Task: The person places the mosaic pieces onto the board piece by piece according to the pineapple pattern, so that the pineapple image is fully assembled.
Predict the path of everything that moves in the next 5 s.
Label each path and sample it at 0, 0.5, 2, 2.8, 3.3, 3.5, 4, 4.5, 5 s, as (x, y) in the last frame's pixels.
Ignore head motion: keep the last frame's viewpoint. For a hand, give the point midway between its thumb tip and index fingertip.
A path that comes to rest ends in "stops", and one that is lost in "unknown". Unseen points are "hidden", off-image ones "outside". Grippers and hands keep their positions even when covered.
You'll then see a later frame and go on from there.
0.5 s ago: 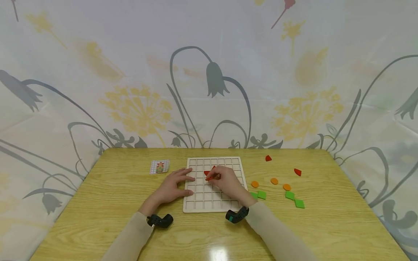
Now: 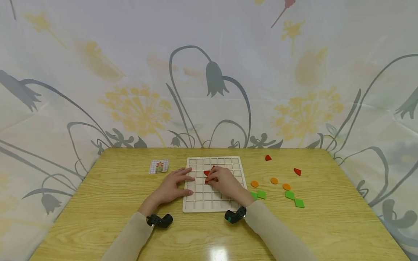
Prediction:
green square mosaic piece: (299, 203) (299, 203) (299, 203) (299, 203) (299, 203) (299, 203) (300, 203) (300, 194) (274, 184)
right hand: (209, 182) (207, 181) (259, 170) (289, 183) (298, 194) (300, 200) (301, 202) (300, 191) (275, 186)

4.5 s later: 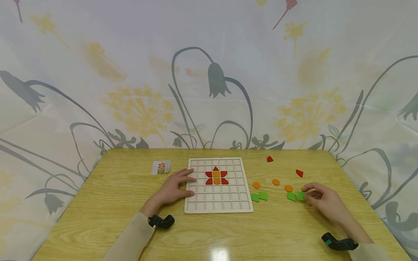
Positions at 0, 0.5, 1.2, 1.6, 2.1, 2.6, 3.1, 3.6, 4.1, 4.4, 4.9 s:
green square mosaic piece: (302, 196) (276, 186) (231, 183) (221, 184) (217, 184) (217, 188) stops
right hand: (302, 193) (277, 187) (233, 185) (223, 184) (220, 184) (220, 190) (220, 190) (225, 182) (263, 174) (284, 179) (289, 185)

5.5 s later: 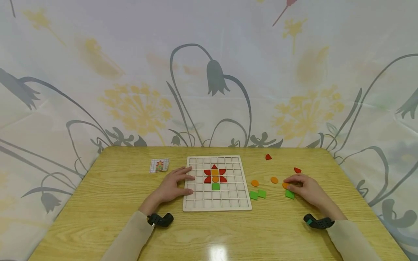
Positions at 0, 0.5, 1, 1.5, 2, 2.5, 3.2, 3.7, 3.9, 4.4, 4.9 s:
orange round mosaic piece: (286, 185) (289, 181) (272, 178) (239, 185) (224, 186) stops
right hand: (286, 183) (289, 179) (272, 178) (240, 184) (225, 186) (224, 189) (236, 180) (269, 175) (274, 177) stops

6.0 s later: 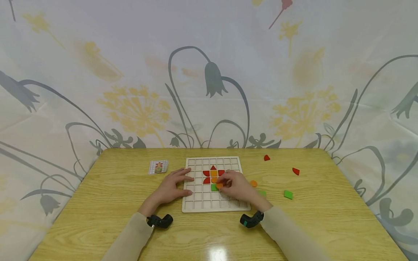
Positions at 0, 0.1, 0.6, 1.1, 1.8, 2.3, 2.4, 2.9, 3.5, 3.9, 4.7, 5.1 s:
orange round mosaic piece: (219, 186) (215, 186) (208, 188) stops
orange round mosaic piece: (253, 183) (253, 183) (253, 183) (253, 183) (253, 183) (253, 183) (253, 183) (253, 183) (254, 184) (255, 181) (253, 179) (244, 182)
right hand: (220, 186) (216, 186) (208, 189) (207, 190) (208, 188) (232, 178) (239, 177) (257, 178) (254, 181) (256, 180) (253, 177) (244, 182)

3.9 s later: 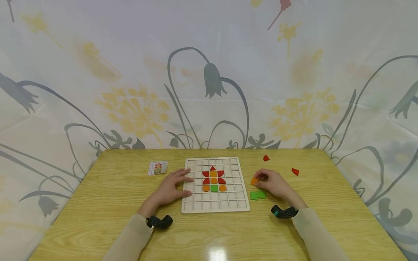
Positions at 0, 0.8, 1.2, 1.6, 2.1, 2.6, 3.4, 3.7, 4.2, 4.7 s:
orange round mosaic piece: (254, 181) (252, 180) (243, 182) (230, 191) (218, 196) stops
right hand: (255, 180) (252, 178) (243, 182) (231, 191) (218, 196) (216, 198) (235, 185) (253, 185) (264, 192) (264, 195)

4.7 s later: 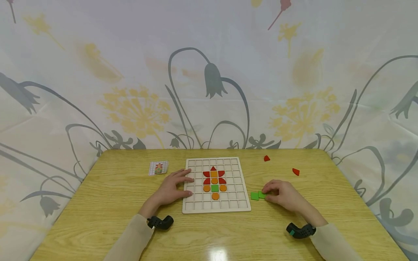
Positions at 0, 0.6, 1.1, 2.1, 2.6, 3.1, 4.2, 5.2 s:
green square mosaic piece: (262, 195) (264, 190) (249, 189) (224, 196) stops
right hand: (264, 195) (265, 191) (249, 190) (228, 196) (230, 194) (266, 185) (286, 190) (283, 188)

